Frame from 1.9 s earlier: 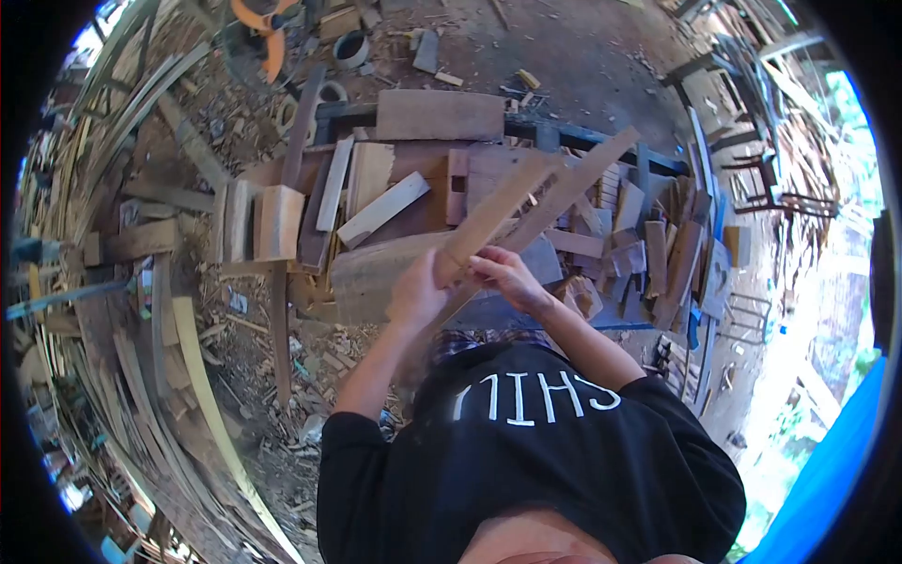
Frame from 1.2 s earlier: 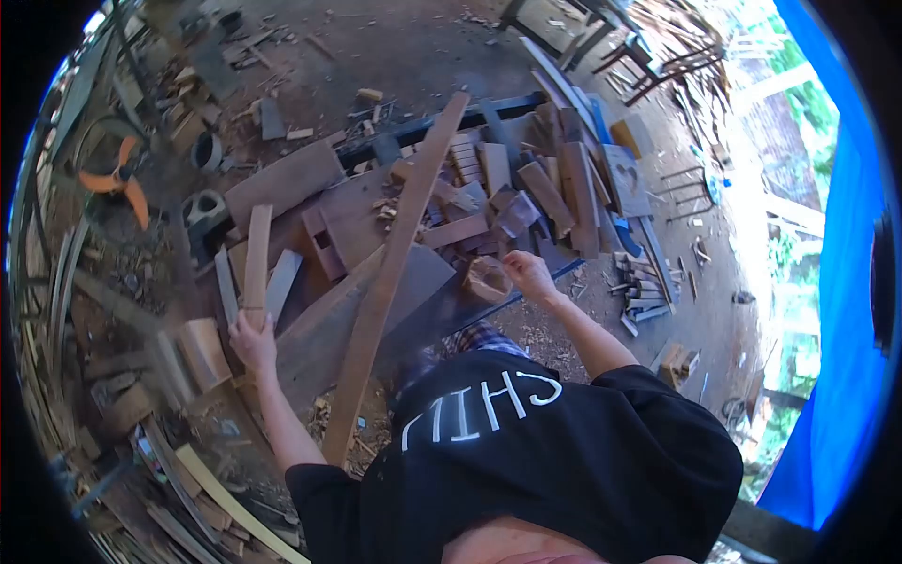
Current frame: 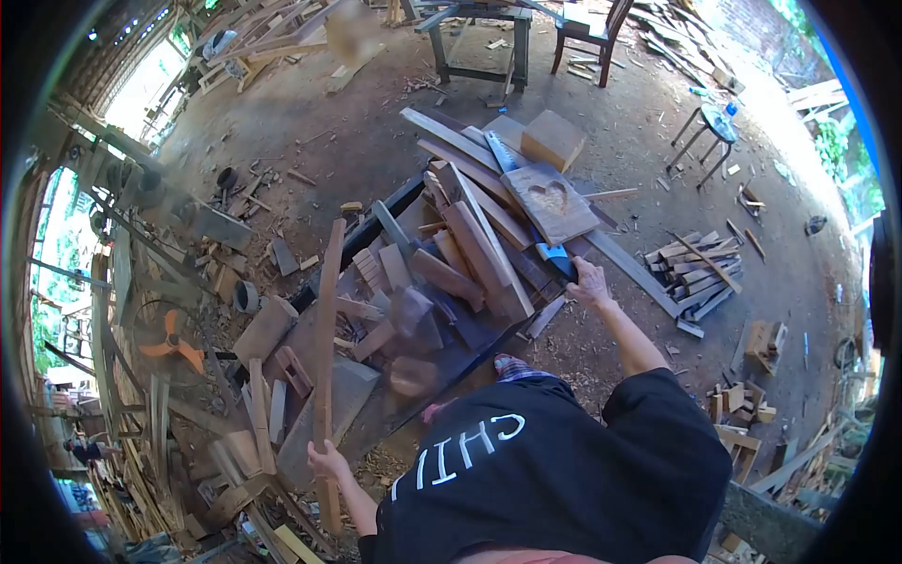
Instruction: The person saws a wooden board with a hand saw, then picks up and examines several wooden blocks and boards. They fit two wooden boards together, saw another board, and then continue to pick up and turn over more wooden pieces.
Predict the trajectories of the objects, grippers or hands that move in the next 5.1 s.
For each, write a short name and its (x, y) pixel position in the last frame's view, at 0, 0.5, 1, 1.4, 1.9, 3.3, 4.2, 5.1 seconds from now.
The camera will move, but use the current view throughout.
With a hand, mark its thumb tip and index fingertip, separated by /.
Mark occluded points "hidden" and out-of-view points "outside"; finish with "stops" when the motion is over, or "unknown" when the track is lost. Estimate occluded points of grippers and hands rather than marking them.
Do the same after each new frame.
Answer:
long curved wooden board: (324, 364) (322, 374) (326, 389) (331, 384) stops
hand saw with black and blue handle: (538, 226) (525, 228) (415, 272) (350, 383) (350, 399) (368, 401) stops
left hand: (326, 442)/(307, 443) (339, 423)/(312, 424) (333, 418)/(312, 418) (315, 402)/(313, 406) (307, 394)/(312, 400) stops
right hand: (571, 284)/(573, 264) (537, 270)/(543, 267) (453, 319)/(456, 315) (409, 398)/(402, 385) (406, 415)/(400, 404) (425, 419)/(425, 404) stops

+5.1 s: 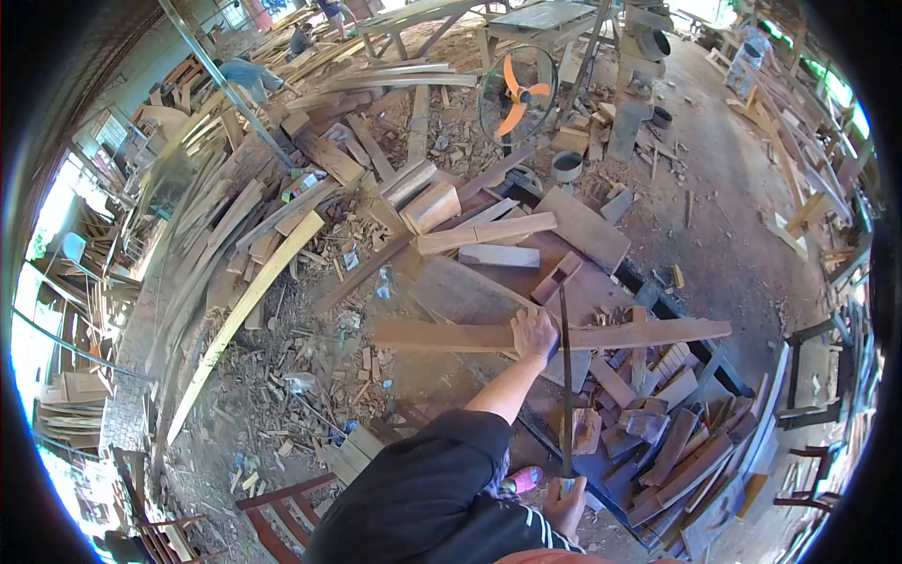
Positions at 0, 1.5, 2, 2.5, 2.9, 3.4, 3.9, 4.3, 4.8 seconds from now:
hand saw with black and blue handle: (567, 402) (568, 367) (567, 367) (569, 365) (568, 376) (568, 368) (570, 370) (567, 404) (570, 409)
right hand: (557, 475)/(570, 471) (561, 444)/(574, 442) (562, 430)/(577, 426) (562, 424)/(577, 420) (563, 443)/(576, 440) (563, 432)/(578, 427) (565, 427)/(579, 417) (564, 474)/(577, 466) (566, 480)/(573, 477)

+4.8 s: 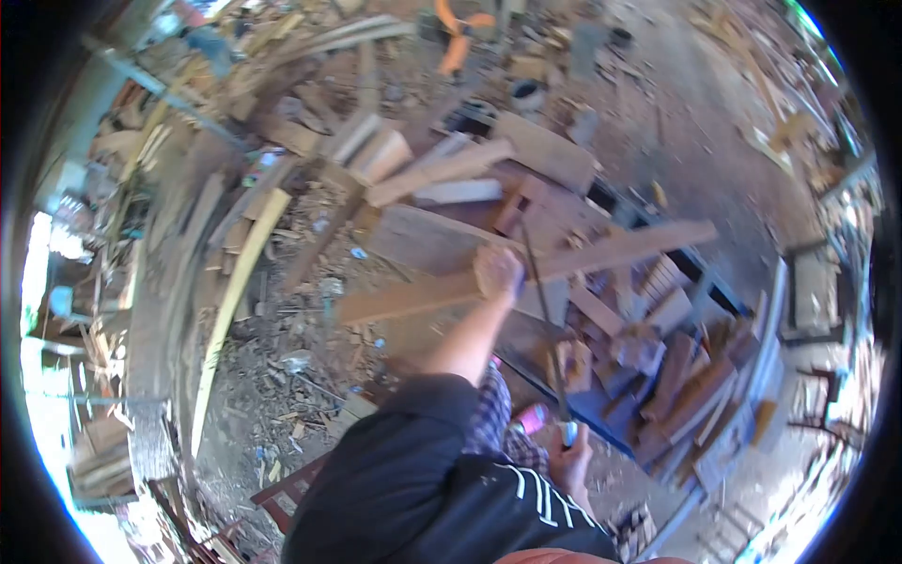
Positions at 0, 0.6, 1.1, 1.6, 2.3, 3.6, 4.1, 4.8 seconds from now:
hand saw with black and blue handle: (551, 345) (545, 310) (544, 300) (544, 299) (551, 339) (551, 329) (551, 330) (542, 289)
right hand: (558, 424)/(565, 420) (555, 376)/(565, 378) (554, 363)/(564, 358) (552, 356)/(564, 354) (557, 416)/(567, 414) (557, 404)/(569, 403) (560, 407)/(569, 405) (551, 349)/(563, 349)

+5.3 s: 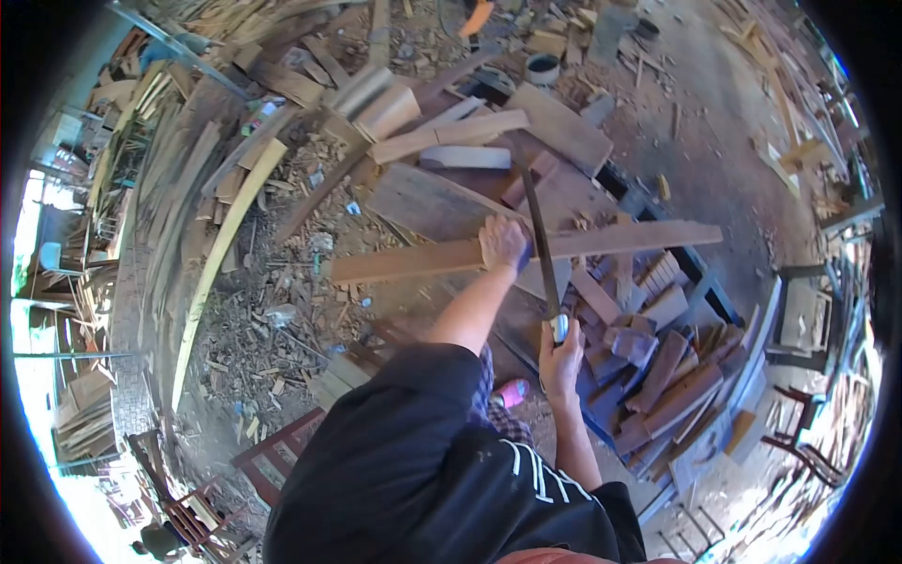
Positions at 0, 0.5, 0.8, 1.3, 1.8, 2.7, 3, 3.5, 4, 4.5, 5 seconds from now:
long curved wooden board: (528, 248) (528, 247) (525, 249) (526, 249) (530, 248) (531, 246) (528, 249) (560, 246) (571, 248) (604, 249) (604, 249)
hand saw with black and blue handle: (545, 262) (545, 258) (552, 298) (551, 292) (550, 287) (552, 301) (549, 305) (644, 400) (663, 355) (648, 362) (648, 362)
left hand: (514, 225)/(511, 228) (516, 228)/(515, 230) (520, 224)/(515, 230) (518, 227)/(515, 230) (518, 228)/(515, 230) (517, 227)/(515, 231) (516, 226)/(513, 229) (542, 238)/(531, 234) (550, 265)/(555, 236) (484, 336)/(482, 331) (488, 375)/(485, 366)
right hand: (551, 334)/(563, 331) (555, 342)/(562, 336) (553, 376)/(560, 376) (553, 370)/(560, 369) (555, 362)/(565, 354) (552, 378)/(559, 382) (550, 377)/(559, 378) (613, 429)/(617, 436) (621, 403)/(651, 402) (538, 447)/(540, 442) (505, 484)/(498, 478)

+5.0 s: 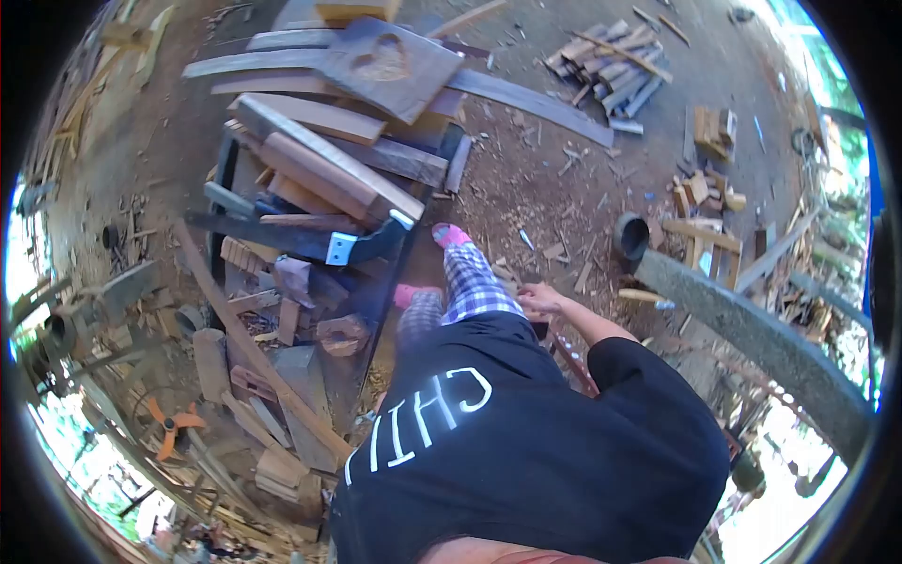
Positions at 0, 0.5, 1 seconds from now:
right hand: (517, 299)/(518, 296) (527, 341)/(535, 324) (498, 341)/(498, 325)

